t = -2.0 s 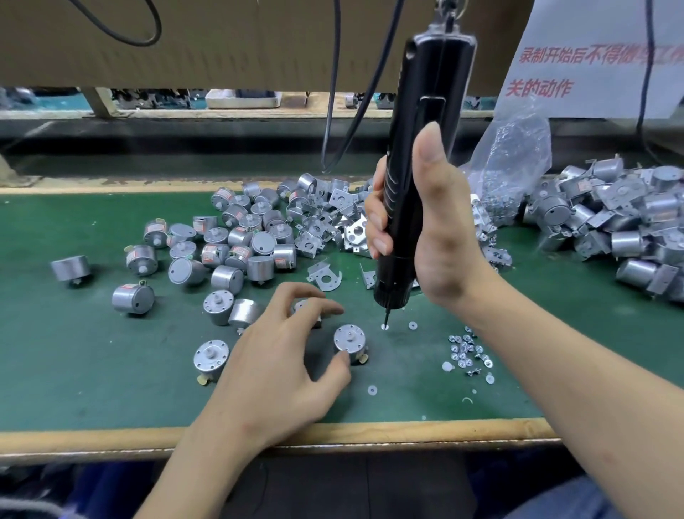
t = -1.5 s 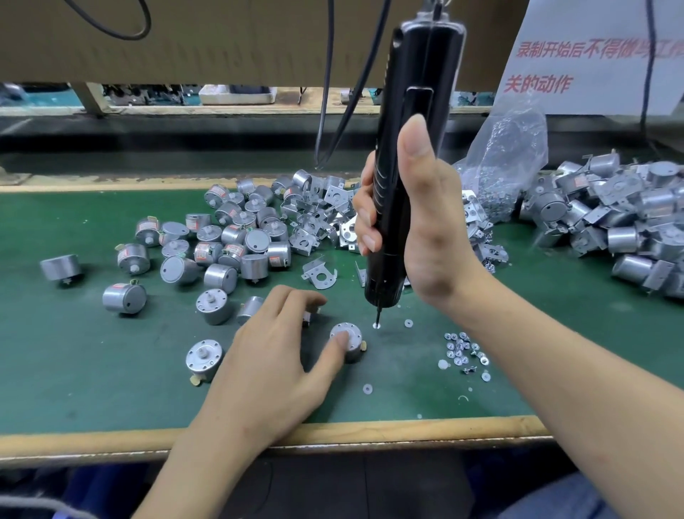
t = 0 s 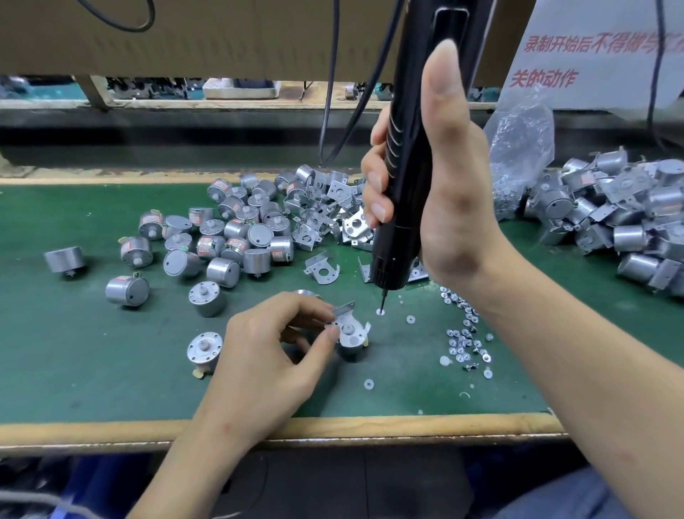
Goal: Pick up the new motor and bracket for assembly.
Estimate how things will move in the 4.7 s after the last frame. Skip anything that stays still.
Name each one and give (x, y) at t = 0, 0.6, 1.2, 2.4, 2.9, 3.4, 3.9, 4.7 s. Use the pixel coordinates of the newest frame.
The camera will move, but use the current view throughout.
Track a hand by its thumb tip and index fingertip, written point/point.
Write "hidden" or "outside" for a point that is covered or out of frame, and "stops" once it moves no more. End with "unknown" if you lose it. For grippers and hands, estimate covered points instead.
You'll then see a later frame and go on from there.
black electric screwdriver: (420, 134) (402, 141) (395, 145) (382, 152) (365, 148) (391, 142) (466, 139) (476, 153)
silver cylindrical motor: (306, 295) (279, 293) stops
tiny silver screw: (381, 311) (364, 322) (353, 322) (342, 326) (344, 325) (345, 324) hidden hidden
left hand: (336, 330)/(335, 319) (356, 360)/(342, 313) (365, 356)/(352, 317) (367, 358)/(351, 316) (360, 356)/(347, 320) (362, 354)/(345, 322) (362, 357)/(353, 315) (361, 358)/(356, 314)
right hand: (425, 71)/(374, 147) (430, 86)/(358, 160) (417, 88)/(350, 162) (382, 106)/(335, 172) (310, 117)/(330, 194) (372, 80)/(348, 168) (480, 87)/(423, 151) (474, 113)/(444, 168)

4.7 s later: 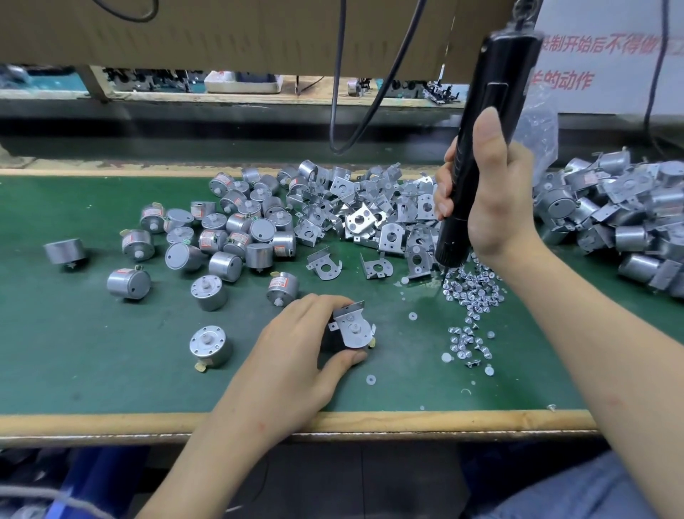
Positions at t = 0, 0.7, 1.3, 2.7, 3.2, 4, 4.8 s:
black electric screwdriver: (483, 150) (475, 145) (467, 142) (446, 157) (440, 158) (413, 152) (400, 158)
tiny silver screw: hidden hidden hidden (404, 310) (401, 310) (363, 340) (358, 343)
right hand: (483, 109)/(450, 164) (479, 107)/(436, 164) (481, 93)/(421, 162) (455, 114)/(402, 179) (449, 110)/(396, 180) (448, 107)/(362, 173) (404, 115)/(346, 195)

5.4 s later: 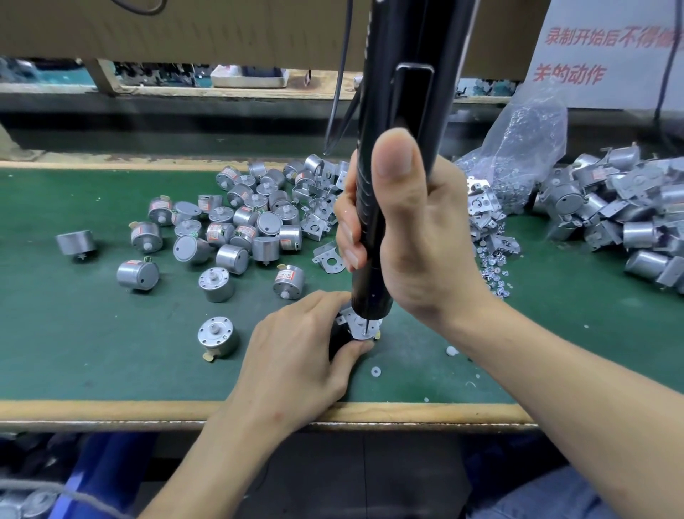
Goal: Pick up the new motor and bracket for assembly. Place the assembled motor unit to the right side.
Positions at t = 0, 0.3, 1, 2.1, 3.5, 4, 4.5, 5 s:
black electric screwdriver: (398, 150) (404, 149) (419, 68) (419, 68) (468, 145) stops
silver cylindrical motor: (289, 280) (289, 280) (289, 280) (316, 291) (353, 307) stops
flat metal bracket: (329, 258) (329, 258) (329, 258) (329, 258) (329, 258) (359, 251) (344, 260) (339, 266)
left hand: (372, 340)/(361, 307) (370, 340)/(359, 309) (366, 337)/(358, 295) (306, 309)/(301, 277) (333, 273)/(329, 259) (332, 268)/(333, 274) (313, 267)/(314, 277) (309, 279)/(305, 273)
right hand: (383, 123)/(355, 197) (388, 132)/(367, 207) (363, 264)/(375, 269) (667, 65)/(582, 105) (518, 77)/(431, 161) (514, 85)/(437, 165) (516, 85)/(433, 163) (517, 88)/(430, 161)

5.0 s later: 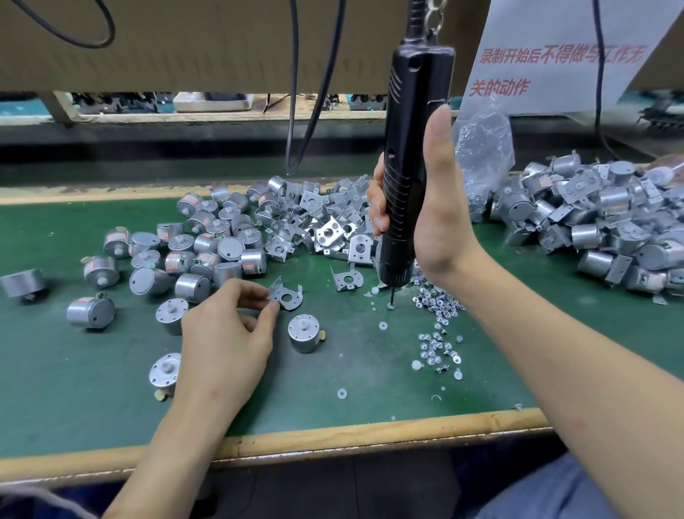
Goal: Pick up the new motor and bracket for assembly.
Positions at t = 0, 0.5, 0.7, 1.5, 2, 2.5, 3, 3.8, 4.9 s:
black electric screwdriver: (409, 166) (409, 168) (408, 161) (376, 154) (375, 138) (364, 142) (343, 146) (323, 160) (306, 166)
flat metal bracket: (285, 294) (285, 295) (284, 296) (281, 295) (300, 299) (308, 323) stops
tiny silver screw: (390, 306) (390, 305) (387, 302) (356, 313) (352, 312) (332, 322) (318, 326) (298, 344) (291, 344)
left hand: (273, 303)/(268, 297) (266, 306)/(277, 300) (274, 293)/(274, 298) (279, 302)/(265, 287) (283, 307)/(283, 297) (302, 337)/(299, 304) (312, 350)/(308, 307) (315, 348)/(311, 310) (325, 348)/(304, 325)
right hand: (438, 116)/(375, 182) (433, 116)/(375, 184) (435, 106)/(377, 178) (391, 106)/(332, 182) (396, 91)/(334, 176) (393, 87)/(324, 170) (369, 91)/(301, 169) (337, 120)/(280, 188) (291, 139)/(263, 205)

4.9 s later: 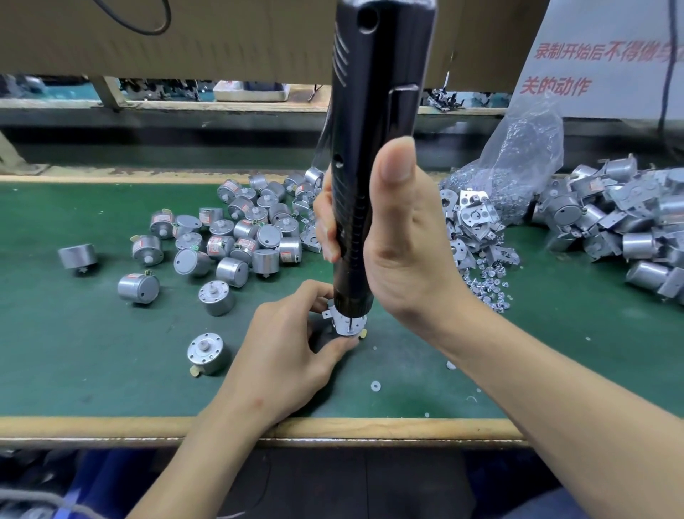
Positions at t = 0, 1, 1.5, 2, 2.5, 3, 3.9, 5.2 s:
black electric screwdriver: (369, 155) (500, 158) (501, 166) (500, 166) (496, 165) (501, 165) (495, 160) (497, 165)
left hand: (360, 340)/(346, 315) (358, 326)/(345, 307) (346, 320)/(343, 308) (346, 318)/(342, 309) (359, 324)/(345, 309) (365, 335)/(346, 310) (362, 342)/(346, 309) (361, 343)/(349, 304)
right hand: (379, 124)/(321, 193) (558, 113)/(457, 171) (560, 103)/(459, 181) (557, 114)/(460, 178) (553, 112)/(458, 176) (557, 108)/(464, 177) (562, 87)/(455, 178) (554, 109)/(456, 180)

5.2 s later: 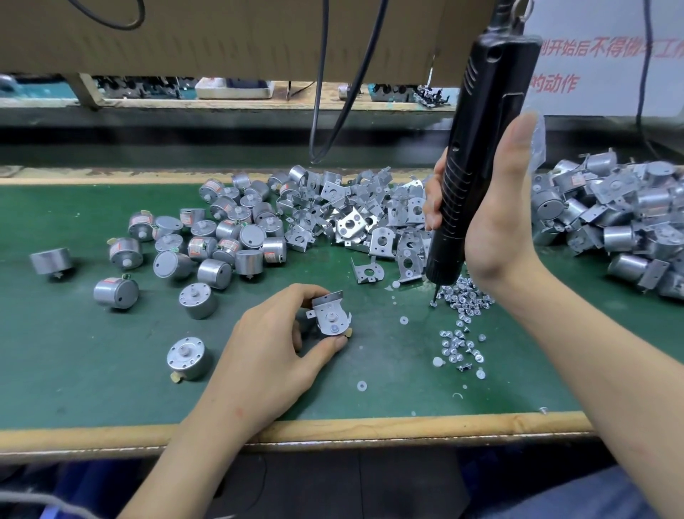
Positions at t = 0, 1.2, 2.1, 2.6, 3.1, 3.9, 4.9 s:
black electric screwdriver: (476, 161) (370, 137) (357, 142) (356, 142) (358, 140) (385, 72) (508, 62)
silver cylindrical motor: (332, 322) (342, 333) (341, 333) (344, 335) (345, 335) (340, 334) hidden
flat metal bracket: (330, 312) (340, 324) (340, 325) (344, 326) (343, 326) (343, 327) hidden
tiny silver screw: (433, 305) (340, 315) (334, 317) (337, 320) (337, 320) hidden hidden
left hand: (347, 342)/(334, 304) (354, 353)/(343, 312) (353, 349)/(340, 307) (357, 349)/(344, 308) (357, 349)/(344, 307) (357, 353)/(345, 312) (362, 337)/(350, 302)
right hand: (529, 103)/(436, 176) (392, 54)/(329, 155) (367, 113)/(313, 164) (391, 104)/(317, 179) (386, 111)/(317, 184) (334, 204)/(362, 240) outside

